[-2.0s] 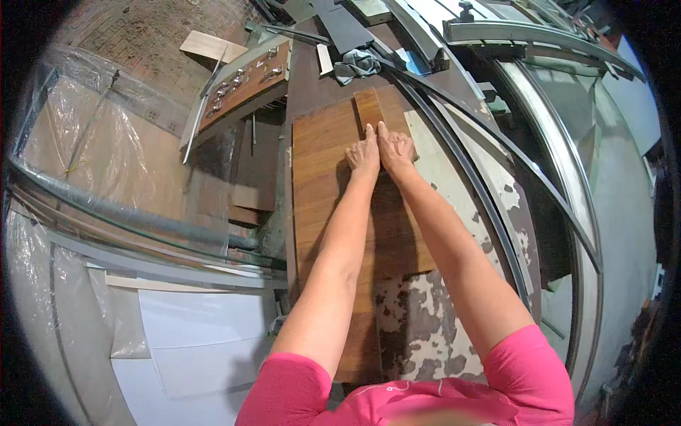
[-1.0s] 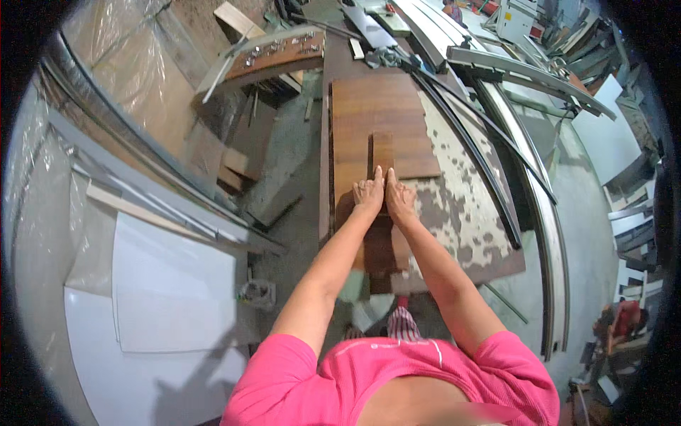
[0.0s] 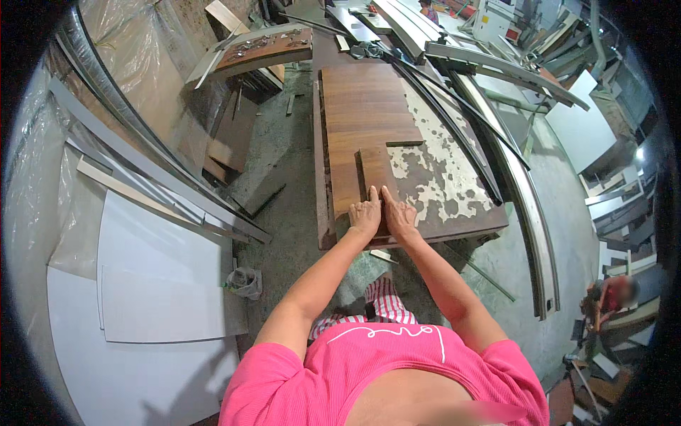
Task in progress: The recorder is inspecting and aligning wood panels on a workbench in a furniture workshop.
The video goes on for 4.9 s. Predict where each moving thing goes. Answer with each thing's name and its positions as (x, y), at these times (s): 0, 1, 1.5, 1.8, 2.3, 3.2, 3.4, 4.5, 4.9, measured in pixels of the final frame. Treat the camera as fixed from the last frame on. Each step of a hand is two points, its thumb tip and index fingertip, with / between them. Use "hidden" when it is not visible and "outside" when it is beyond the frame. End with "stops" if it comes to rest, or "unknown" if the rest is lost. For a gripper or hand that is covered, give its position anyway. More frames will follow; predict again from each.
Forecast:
narrow brown wooden block: (377, 189) (360, 88) (356, 79) (360, 97) (359, 158) (346, 186) (342, 173) (344, 80) (345, 74)
left hand: (375, 204)/(370, 187) (356, 96)/(354, 88) (355, 85)/(351, 81) (359, 105)/(354, 99) (360, 170)/(354, 157) (345, 201)/(341, 186) (342, 188)/(337, 174) (341, 89)/(338, 83) (343, 79)/(340, 76)
right hand: (388, 204)/(386, 187) (365, 97)/(367, 88) (361, 85)/(363, 77) (365, 105)/(367, 96) (370, 172)/(367, 155) (357, 202)/(356, 184) (354, 190)/(352, 173) (350, 89)/(351, 83) (347, 79)/(351, 78)

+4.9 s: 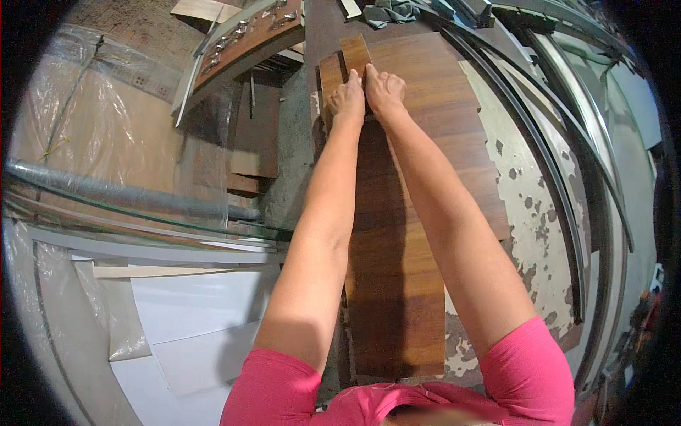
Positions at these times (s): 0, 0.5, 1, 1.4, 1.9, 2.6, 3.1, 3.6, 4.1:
narrow brown wooden block: (360, 68) (382, 190) (385, 331) (377, 305) (358, 178) (349, 100) (352, 92) (376, 257) (401, 311)
left hand: (359, 80)/(352, 73) (378, 208)/(371, 182) (380, 339)/(376, 321) (372, 323)/(368, 303) (359, 200)/(350, 178) (348, 112)/(342, 98) (351, 111)/(345, 92) (383, 287)/(374, 260) (401, 332)/(398, 308)
right hand: (365, 78)/(372, 74) (403, 210)/(397, 185) (395, 350)/(395, 334) (394, 329)/(392, 307) (379, 200)/(373, 177) (367, 109)/(360, 92) (373, 105)/(364, 87) (403, 288)/(400, 262) (413, 341)/(420, 325)

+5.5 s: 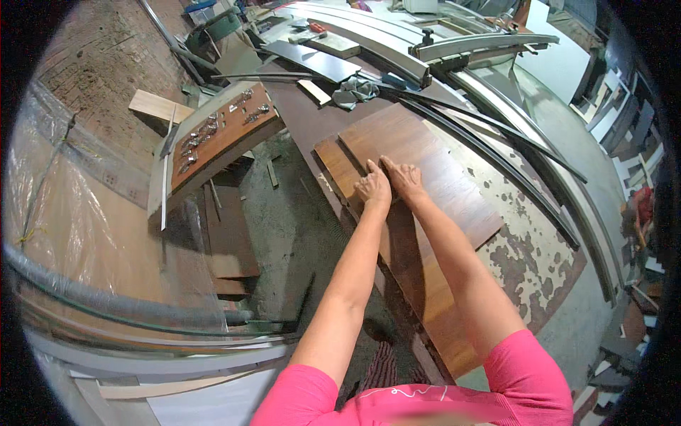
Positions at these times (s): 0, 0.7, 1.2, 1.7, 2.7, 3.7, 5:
narrow brown wooden block: (371, 160) (458, 290) (468, 290) (443, 238) (384, 141) (474, 303) (398, 158)
left hand: (376, 173)/(366, 161) (465, 304)/(453, 288) (471, 305)/(460, 290) (452, 254)/(439, 239) (390, 157)/(379, 146) (481, 316)/(471, 305) (402, 173)/(392, 161)
right hand: (391, 169)/(385, 156) (479, 303)/(476, 288) (484, 303)/(481, 288) (466, 251)/(461, 235) (405, 149)/(401, 143) (492, 311)/(490, 296) (416, 167)/(412, 160)

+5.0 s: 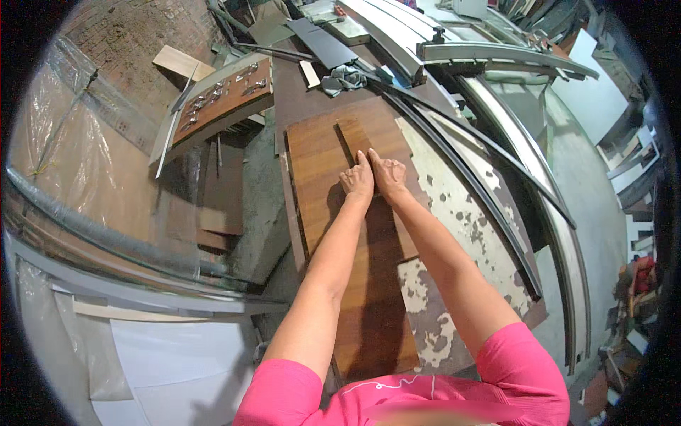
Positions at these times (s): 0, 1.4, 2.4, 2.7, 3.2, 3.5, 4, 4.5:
narrow brown wooden block: (361, 151) (401, 232) (370, 129) (375, 144) (398, 210) (402, 209) (392, 142) (388, 127)
left hand: (362, 167)/(356, 153) (404, 249)/(392, 232) (369, 139)/(364, 131) (374, 156)/(367, 145) (397, 227)/(390, 208) (401, 224)/(395, 205) (391, 152)/(387, 146) (388, 136)/(384, 132)
right hand: (377, 164)/(376, 156) (414, 250)/(413, 233) (383, 139)/(381, 129) (388, 156)/(386, 144) (412, 226)/(412, 208) (416, 225)/(417, 207) (407, 153)/(404, 142) (404, 137)/(401, 129)

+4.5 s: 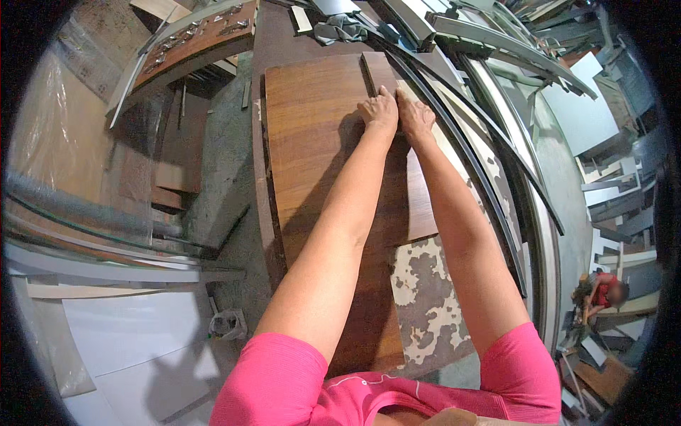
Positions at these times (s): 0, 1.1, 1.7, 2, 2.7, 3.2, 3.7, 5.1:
narrow brown wooden block: (385, 88) (327, 345) (306, 274) (304, 244) (284, 134) (281, 95) (304, 208) (323, 168)
left hand: (384, 98)/(379, 93) (329, 363)/(317, 348) (310, 301)/(299, 278) (307, 271)/(299, 244) (291, 155)/(285, 134) (280, 112)/(277, 98) (304, 231)/(297, 204) (334, 184)/(316, 158)
right hand: (402, 103)/(399, 94) (346, 360)/(341, 342) (330, 293)/(320, 273) (328, 262)/(321, 240) (309, 145)/(305, 125) (295, 107)/(300, 98) (323, 220)/(326, 209) (340, 194)/(347, 179)

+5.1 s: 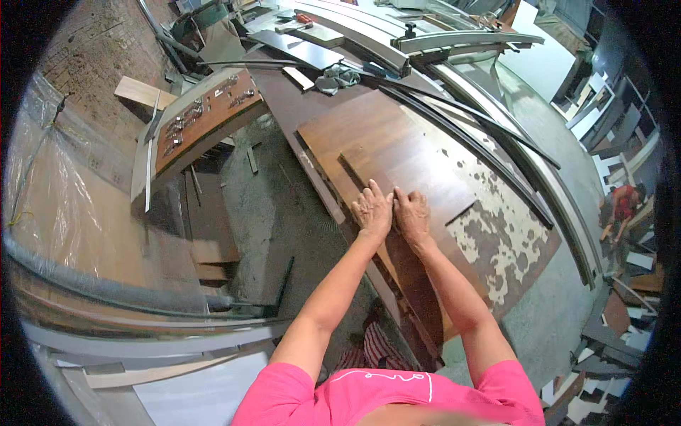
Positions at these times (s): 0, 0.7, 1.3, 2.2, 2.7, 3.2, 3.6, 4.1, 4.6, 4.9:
narrow brown wooden block: (377, 186) (349, 149) (422, 263) (428, 251) (378, 198) (363, 129) (366, 139) (424, 227) (452, 270) (440, 234)
left hand: (389, 195)/(368, 181) (358, 157)/(345, 146) (437, 279)/(425, 257) (434, 267)/(424, 251) (403, 199)/(392, 197) (368, 140)/(360, 134) (373, 145)/(366, 139) (432, 239)/(419, 225) unknown
right hand: (396, 201)/(397, 188) (363, 162)/(364, 150) (447, 286)/(445, 269) (450, 271)/(447, 257) (413, 207)/(408, 196) (378, 144)/(373, 134) (385, 151)/(379, 140) (446, 244)/(441, 229) (469, 287)/(465, 274) (459, 253)/(456, 240)

